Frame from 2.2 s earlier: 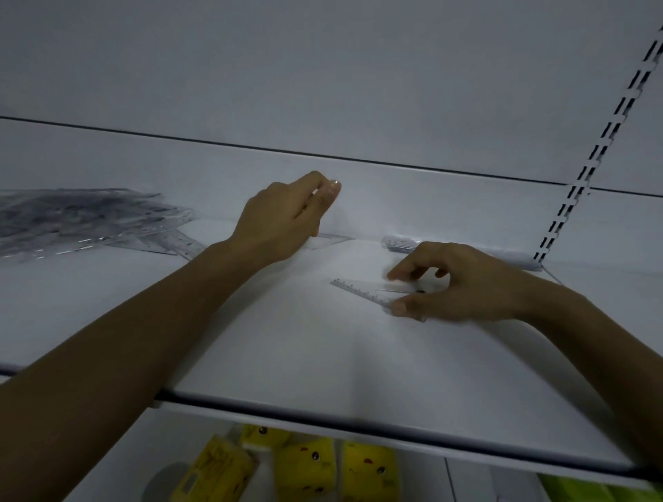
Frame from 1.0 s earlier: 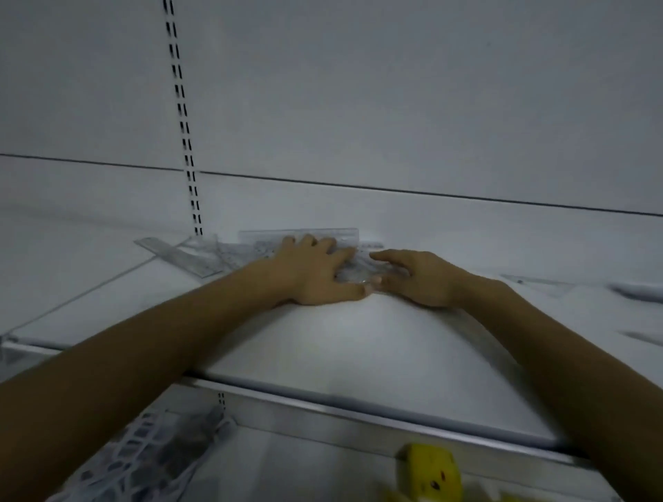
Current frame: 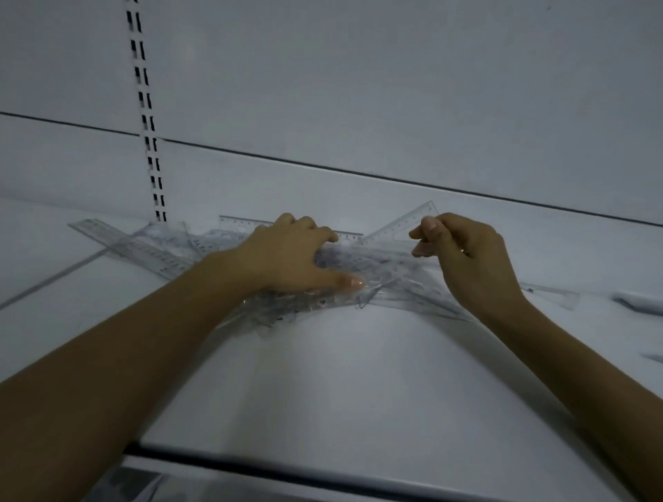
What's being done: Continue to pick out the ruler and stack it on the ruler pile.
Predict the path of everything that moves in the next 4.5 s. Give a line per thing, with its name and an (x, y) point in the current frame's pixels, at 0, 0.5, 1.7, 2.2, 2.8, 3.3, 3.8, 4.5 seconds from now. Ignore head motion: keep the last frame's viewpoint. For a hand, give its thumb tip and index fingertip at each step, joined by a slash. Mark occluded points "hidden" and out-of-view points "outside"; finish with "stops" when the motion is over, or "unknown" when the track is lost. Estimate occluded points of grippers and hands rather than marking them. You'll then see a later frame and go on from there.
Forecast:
clear long triangle ruler: (404, 231) (401, 249) (464, 183) outside outside outside stops
clear straight ruler: hidden (346, 278) (427, 193) outside outside outside outside (662, 305)
left hand: (360, 280)/(340, 235) (365, 251)/(355, 257) (370, 202)/(365, 205) (657, 227)/(612, 212) outside/(649, 283) outside/(653, 342) outside/(622, 301) outside/(625, 326)
right hand: (430, 215)/(413, 234) (441, 220)/(426, 222) (528, 177)/(521, 192) outside outside outside outside outside

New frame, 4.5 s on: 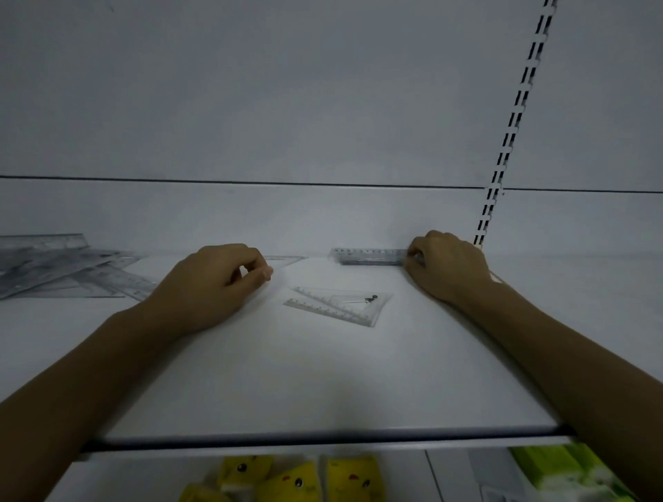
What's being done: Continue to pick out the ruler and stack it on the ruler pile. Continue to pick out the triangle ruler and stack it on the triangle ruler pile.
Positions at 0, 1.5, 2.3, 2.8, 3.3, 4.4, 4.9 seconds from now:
left hand: (267, 267)/(267, 277) (1, 294)/(27, 250) outside outside outside outside outside
right hand: (406, 249)/(411, 247) (44, 253)/(83, 237) (28, 255)/(53, 219) (5, 254)/(26, 251) outside/(1, 219) (25, 213)/(7, 223) (15, 221)/(1, 230)

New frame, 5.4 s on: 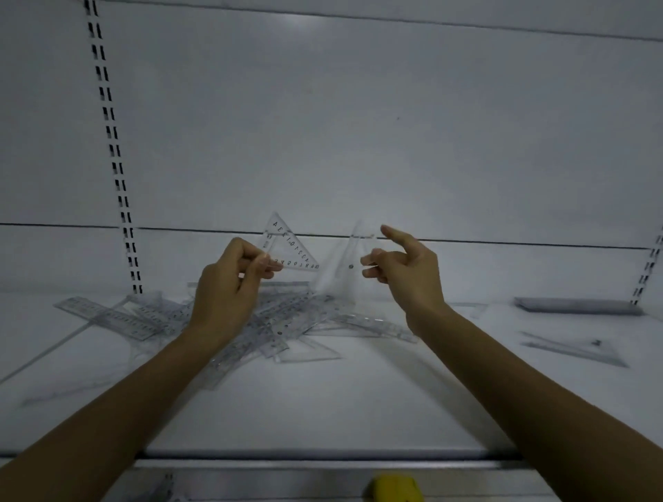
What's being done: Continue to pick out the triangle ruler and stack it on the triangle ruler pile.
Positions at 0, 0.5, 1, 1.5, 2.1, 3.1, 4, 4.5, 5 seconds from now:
clear triangle ruler with bold numbers: (284, 247) (439, 243) (415, 254) (449, 264) (585, 307) (580, 351) (563, 351) stops
small clear triangle ruler: (347, 265) (494, 270) (455, 306) (464, 308) stops
left hand: (263, 253)/(265, 263) (421, 237)/(426, 248) (401, 252)/(403, 263) (436, 241)/(439, 222) (542, 337)/(527, 288) (573, 349)/(555, 325) (568, 337)/(539, 295) (328, 348)/(302, 295) (292, 328)/(285, 297)
right hand: (379, 248)/(377, 228) (520, 264)/(509, 262) (469, 300)/(474, 309) (486, 257)/(472, 224) (614, 306)/(612, 306) (608, 363)/(590, 339) (618, 350)/(576, 310) (382, 327)/(388, 324) (314, 323)/(307, 289)

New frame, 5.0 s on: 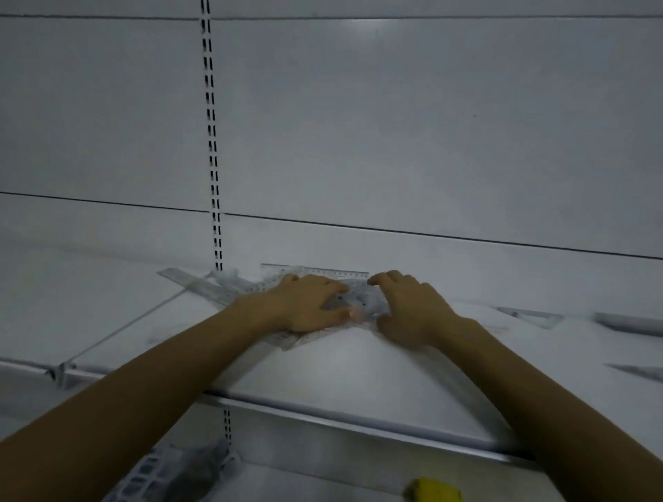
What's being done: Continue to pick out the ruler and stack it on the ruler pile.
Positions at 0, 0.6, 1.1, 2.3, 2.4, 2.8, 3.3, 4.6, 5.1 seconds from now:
small clear triangle ruler: hidden (353, 280) (313, 253) (329, 244) (334, 246) (342, 250) (367, 254) (555, 290) (564, 289)
clear long triangle ruler: hidden hidden (347, 305) (382, 255) (386, 261) (381, 252) (432, 254) outside outside
left hand: (355, 312)/(347, 285) (348, 284)/(356, 252) (294, 234)/(299, 220) (316, 240)/(316, 250) (322, 246)/(325, 252) (331, 256)/(334, 261) (356, 258)/(358, 265) (569, 298)/(566, 305) (583, 301)/(576, 308)
right hand: (375, 311)/(369, 279) (382, 301)/(378, 295) (334, 316)/(336, 291) (403, 277)/(397, 269) (406, 276)/(400, 268) (389, 254)/(382, 271) (426, 258)/(437, 234) outside outside

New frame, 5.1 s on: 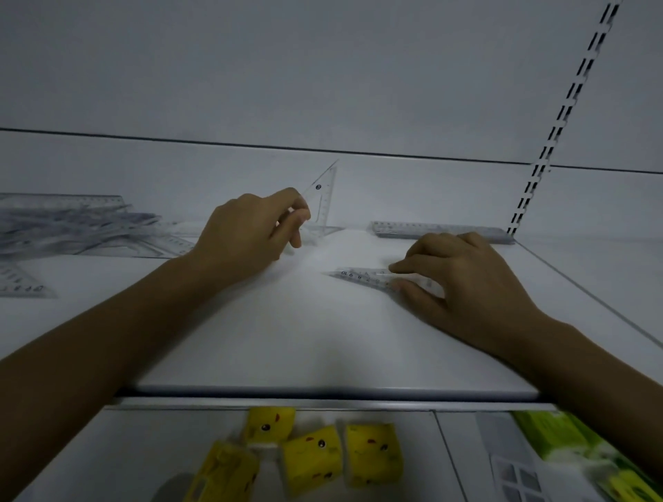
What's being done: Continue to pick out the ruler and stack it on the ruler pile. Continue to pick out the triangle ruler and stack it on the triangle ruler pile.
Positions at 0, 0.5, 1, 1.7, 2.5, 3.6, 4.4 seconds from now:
small clear triangle ruler: (320, 198) (320, 185) (324, 192) (340, 232) (308, 233) (308, 233) hidden
clear long triangle ruler: (381, 278) (397, 284) stops
clear straight ruler: hidden hidden hidden hidden hidden (138, 242) (155, 189)
left hand: (300, 207)/(303, 215) (299, 184)/(300, 208) (267, 166)/(276, 190) (319, 245)/(326, 229) (284, 237)/(295, 207) (70, 245)/(92, 203) outside/(32, 173)
right hand: (396, 279)/(392, 276) (383, 233)/(379, 214) (359, 171)/(341, 173) (361, 209)/(353, 213) (289, 171)/(288, 158) (125, 244)/(158, 231) (151, 187)/(178, 188)

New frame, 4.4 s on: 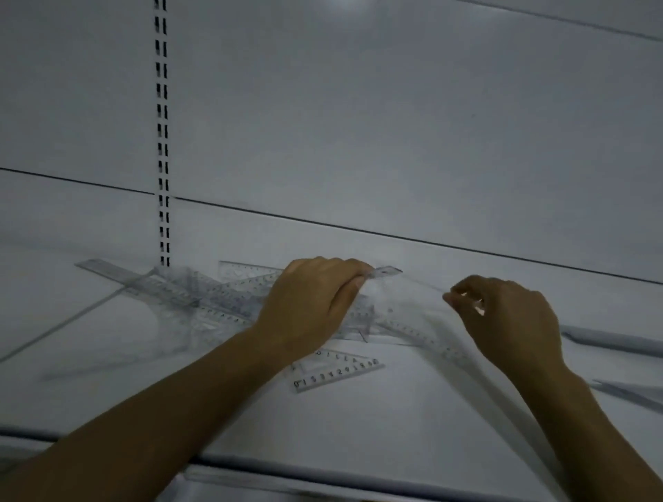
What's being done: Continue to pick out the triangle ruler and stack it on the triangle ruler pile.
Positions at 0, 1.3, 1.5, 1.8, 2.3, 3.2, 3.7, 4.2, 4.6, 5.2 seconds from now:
clear straight ruler: (427, 286) (642, 286) (645, 329) (609, 339) (650, 341) hidden hidden hidden hidden hidden
clear straight ruler: (379, 273) outside outside (648, 329) (634, 324) (599, 336) hidden hidden hidden hidden
left hand: (361, 274)/(367, 270) outside outside/(654, 306) (641, 328)/(609, 329) (640, 329)/(599, 315) (609, 326)/(578, 321) (574, 328)/(548, 320) (352, 286)/(331, 259) (300, 294)/(299, 279) (305, 235)/(309, 233)
right hand: (446, 288)/(453, 288) outside outside (654, 337)/(632, 329) outside/(652, 320) (645, 335)/(648, 343) (644, 311)/(621, 308) (398, 281)/(396, 267) (323, 308)/(335, 301) (354, 278)/(361, 262)

